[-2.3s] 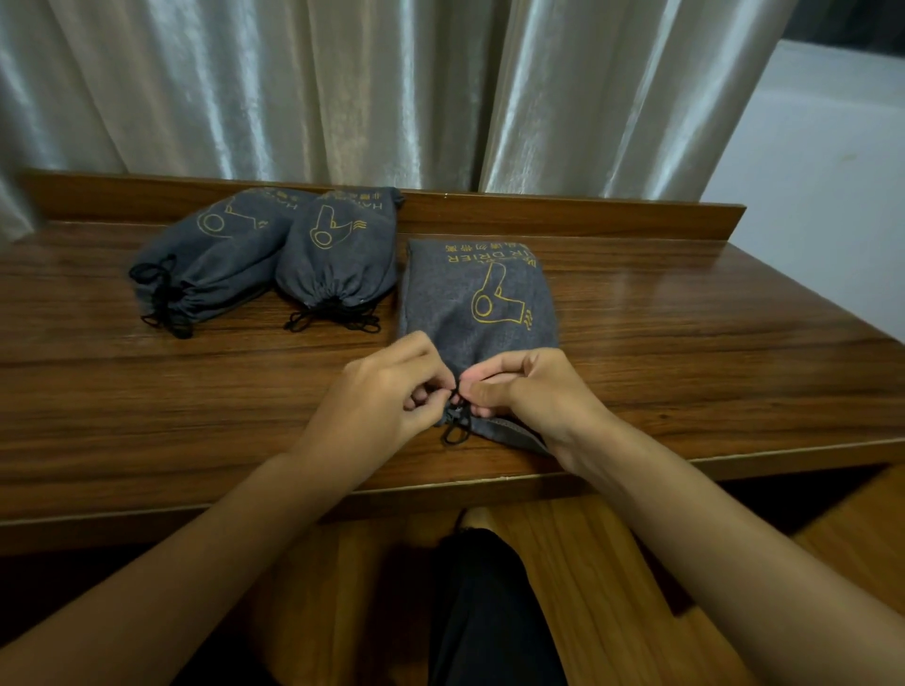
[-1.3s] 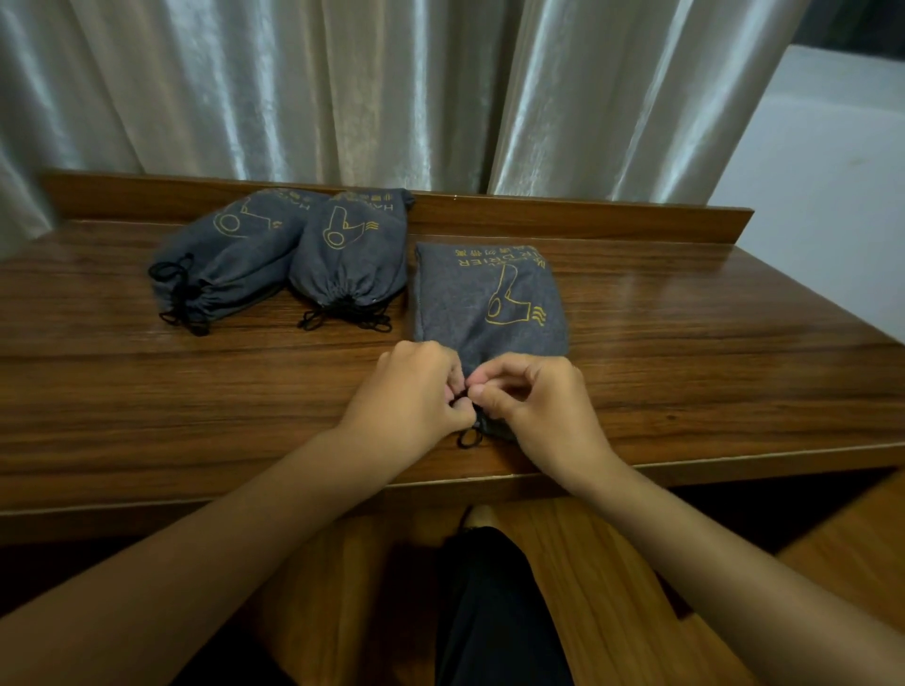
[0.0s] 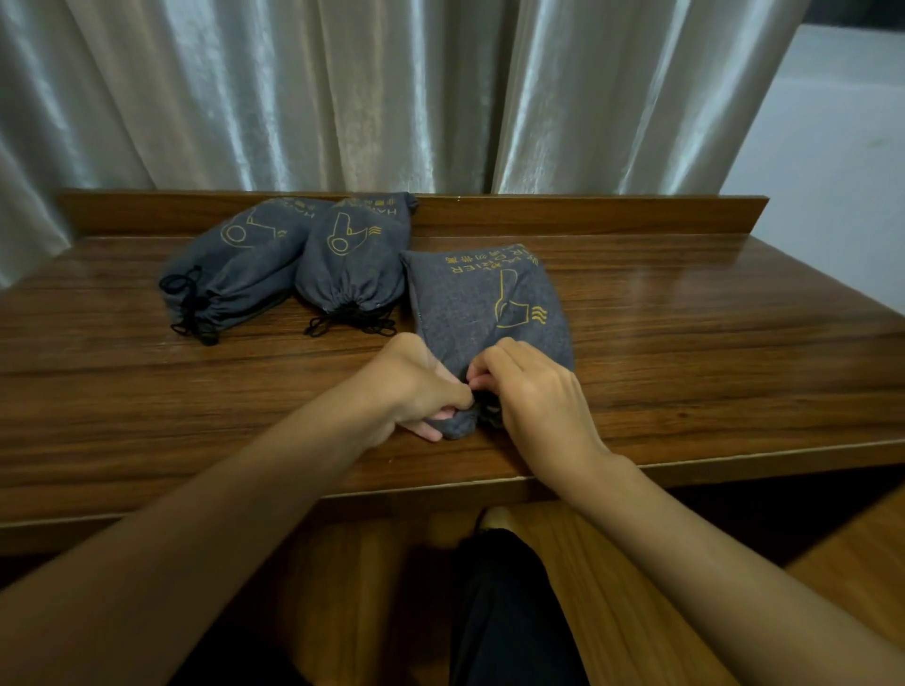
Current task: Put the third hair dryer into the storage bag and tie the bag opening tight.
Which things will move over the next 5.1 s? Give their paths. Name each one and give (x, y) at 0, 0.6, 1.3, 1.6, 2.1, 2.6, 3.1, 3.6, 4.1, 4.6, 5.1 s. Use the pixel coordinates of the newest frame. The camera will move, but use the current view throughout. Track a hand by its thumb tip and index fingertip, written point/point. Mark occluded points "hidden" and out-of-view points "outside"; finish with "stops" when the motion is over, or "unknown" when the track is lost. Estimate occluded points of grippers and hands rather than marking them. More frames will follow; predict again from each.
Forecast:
left hand: (469, 400)/(465, 399) (465, 400)/(458, 398) (476, 410)/(464, 401) (469, 407)/(465, 401) (480, 417)/(466, 413) (469, 418)/(461, 410) (467, 403)/(468, 415) (473, 392)/(468, 378) (462, 397)/(460, 397) (445, 373)/(452, 378) (461, 418)/(455, 408)
right hand: (482, 390)/(480, 385) (485, 387)/(474, 384) (492, 389)/(486, 403) (488, 390)/(481, 399) (480, 387)/(473, 395) (504, 399)/(485, 384) (501, 395)/(487, 388) (499, 408)/(489, 402) (493, 409)/(483, 406) (496, 425)/(479, 398) (505, 429)/(481, 416)

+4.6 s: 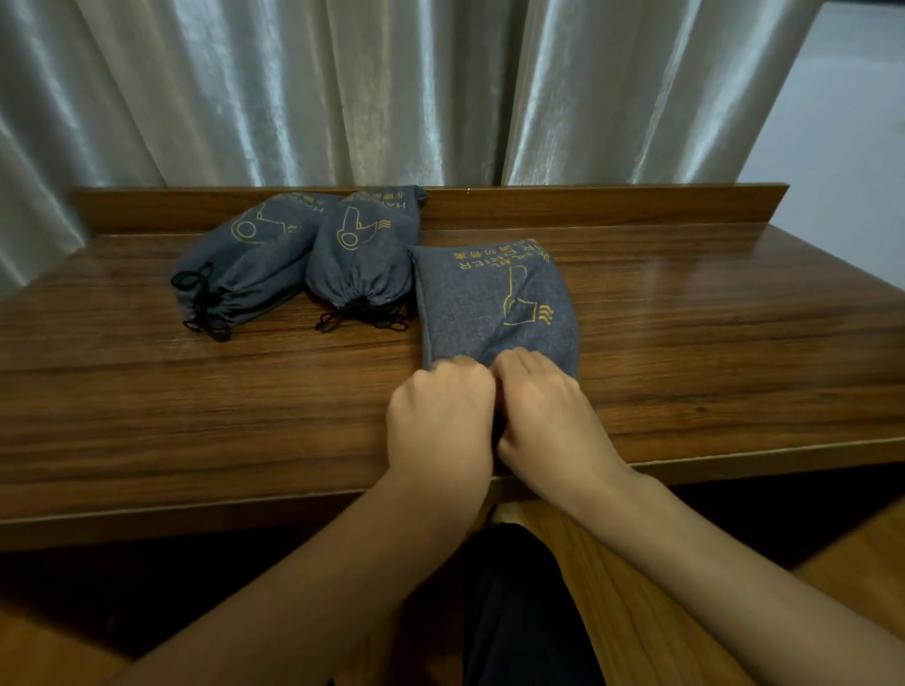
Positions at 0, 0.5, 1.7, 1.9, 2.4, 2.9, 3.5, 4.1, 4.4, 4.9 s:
left hand: (458, 368)/(464, 373) (474, 414)/(468, 404) (476, 417)/(470, 413) (441, 396)/(462, 402) (456, 389)/(450, 399) (452, 390)/(453, 400) (460, 380)/(454, 407) (471, 400)/(462, 403) (474, 388)/(469, 389) (458, 399)/(460, 397)
right hand: (509, 420)/(492, 393) (518, 425)/(494, 412) (468, 403)/(476, 399) (465, 394)/(472, 389) (472, 382)/(481, 397) (467, 378)/(473, 392) (479, 404)/(489, 408) (477, 398)/(485, 409) (483, 384)/(488, 396) (500, 345)/(479, 313)

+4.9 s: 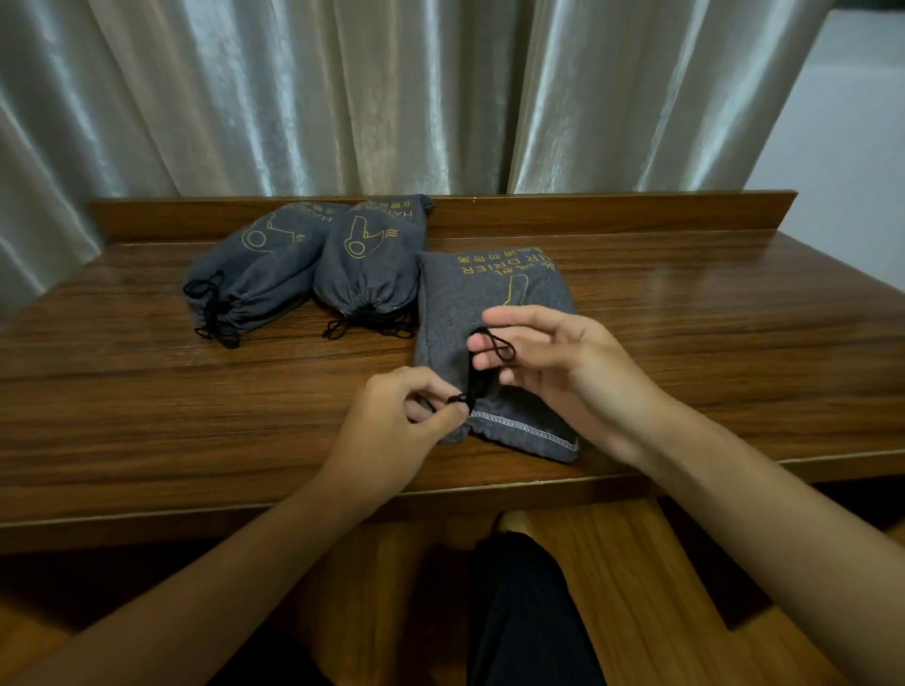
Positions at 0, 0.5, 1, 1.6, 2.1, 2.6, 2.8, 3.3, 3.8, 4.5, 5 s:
gray drawstring hair dryer bag: (495, 339) (500, 337) (495, 338) (497, 335) (499, 333) (501, 317) (498, 314) (497, 327) (500, 332) stops
left hand: (463, 407)/(464, 404) (421, 374)/(436, 387) (419, 384)/(409, 361) (469, 389)/(459, 390) (442, 388)/(424, 410) (459, 355)/(463, 358) (466, 313)/(483, 324) (477, 405)/(482, 389) (480, 407)/(473, 399) (470, 376)/(478, 395) (471, 380)/(476, 401)
right hand: (504, 353)/(483, 322) (456, 399)/(484, 411) (524, 376)/(530, 357) (502, 394)/(524, 393) (556, 379)/(561, 389) (542, 350)/(534, 365) (527, 318)/(503, 330) (516, 345)/(496, 350) (507, 371)/(495, 364) (490, 391)/(494, 379) (493, 390)/(490, 378)

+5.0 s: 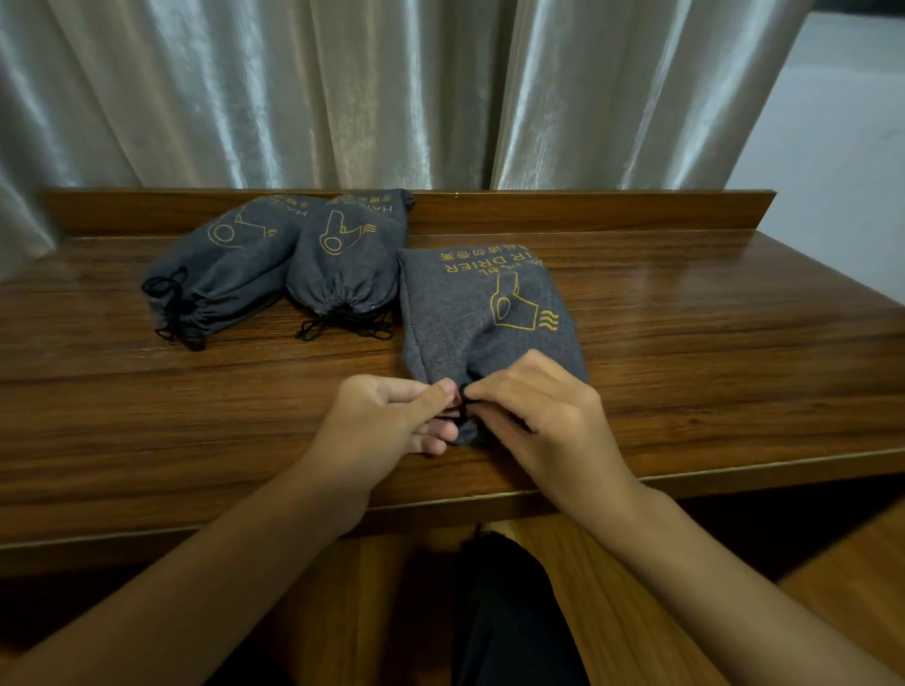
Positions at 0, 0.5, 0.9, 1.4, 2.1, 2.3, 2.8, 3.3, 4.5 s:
left hand: (452, 384)/(458, 406) (459, 404)/(464, 408) (458, 396)/(457, 395) (455, 393)/(464, 399) (459, 403)/(463, 407) (457, 404)/(462, 397) (466, 405)/(466, 408) (459, 395)/(466, 410) (483, 410)/(474, 410)
right hand: (475, 395)/(472, 383) (469, 395)/(471, 382) (491, 379)/(492, 364) (472, 398)/(491, 386) (477, 393)/(479, 384) (474, 392)/(486, 378) (475, 403)/(482, 391) (473, 402)/(476, 389) (479, 399)/(486, 386)

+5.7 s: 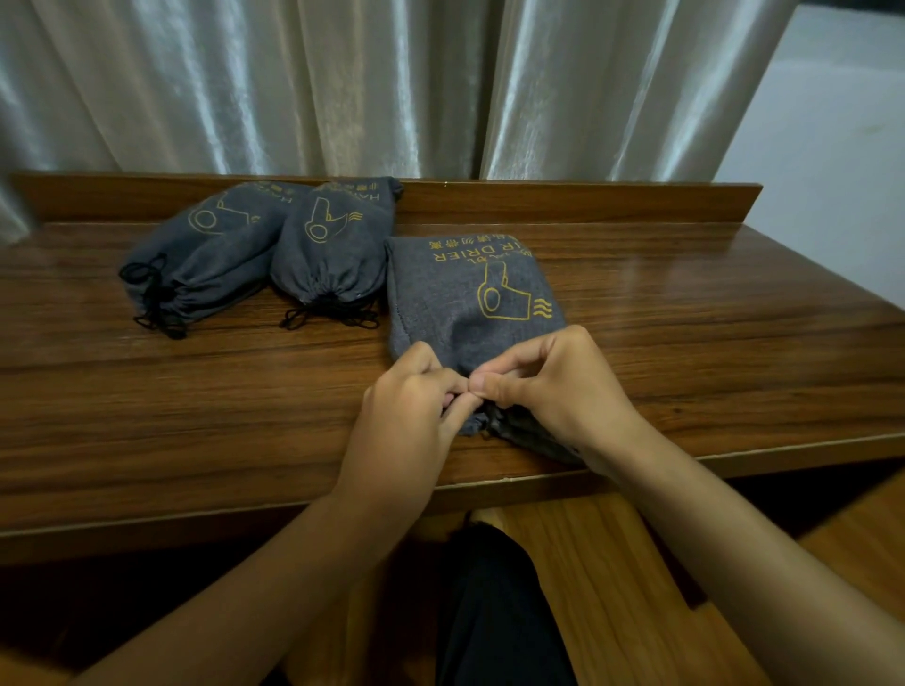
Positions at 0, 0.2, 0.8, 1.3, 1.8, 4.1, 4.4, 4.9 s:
left hand: (481, 395)/(470, 392) (475, 397)/(469, 392) (466, 386)/(464, 380) (471, 395)/(466, 404) (479, 401)/(475, 393) (473, 375)/(464, 398) (458, 394)/(453, 407) (437, 402)/(434, 404)
right hand: (467, 383)/(474, 380) (465, 383)/(474, 382) (466, 384)/(466, 384) (468, 392)/(473, 393) (476, 386)/(476, 383) (496, 353)/(497, 357) (499, 381)/(506, 384) (521, 390)/(516, 391)

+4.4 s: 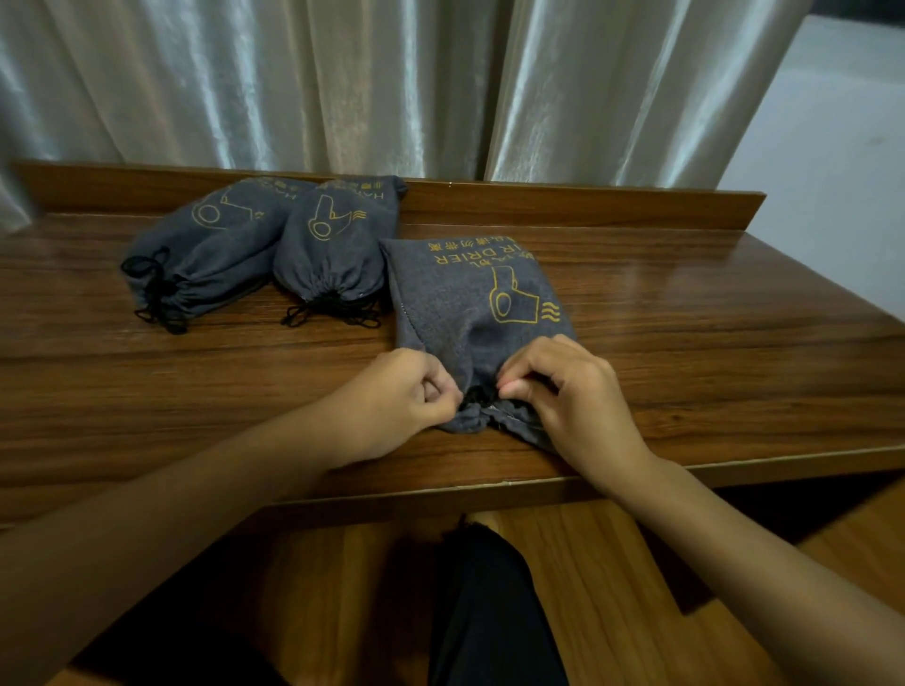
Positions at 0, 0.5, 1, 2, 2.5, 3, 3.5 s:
gray drawstring hair dryer bag: (482, 324) (482, 327) (471, 333) (176, 442) (18, 320) (46, 253) (17, 245)
gray drawstring hair dryer bag: (209, 245) (209, 245) (209, 245) (209, 245) (209, 245) (209, 245) (117, 233)
gray drawstring hair dryer bag: (335, 240) (335, 240) (335, 240) (335, 240) (335, 240) (332, 247) (244, 238)
left hand: (459, 396)/(453, 410) (437, 404)/(434, 405) (430, 340)/(436, 283) (24, 484)/(5, 429) outside outside outside
right hand: (500, 384)/(507, 387) (521, 393)/(516, 394) (501, 309)/(511, 258) (110, 457)/(116, 371) outside (333, 204)/(373, 196) (264, 205)/(301, 195)

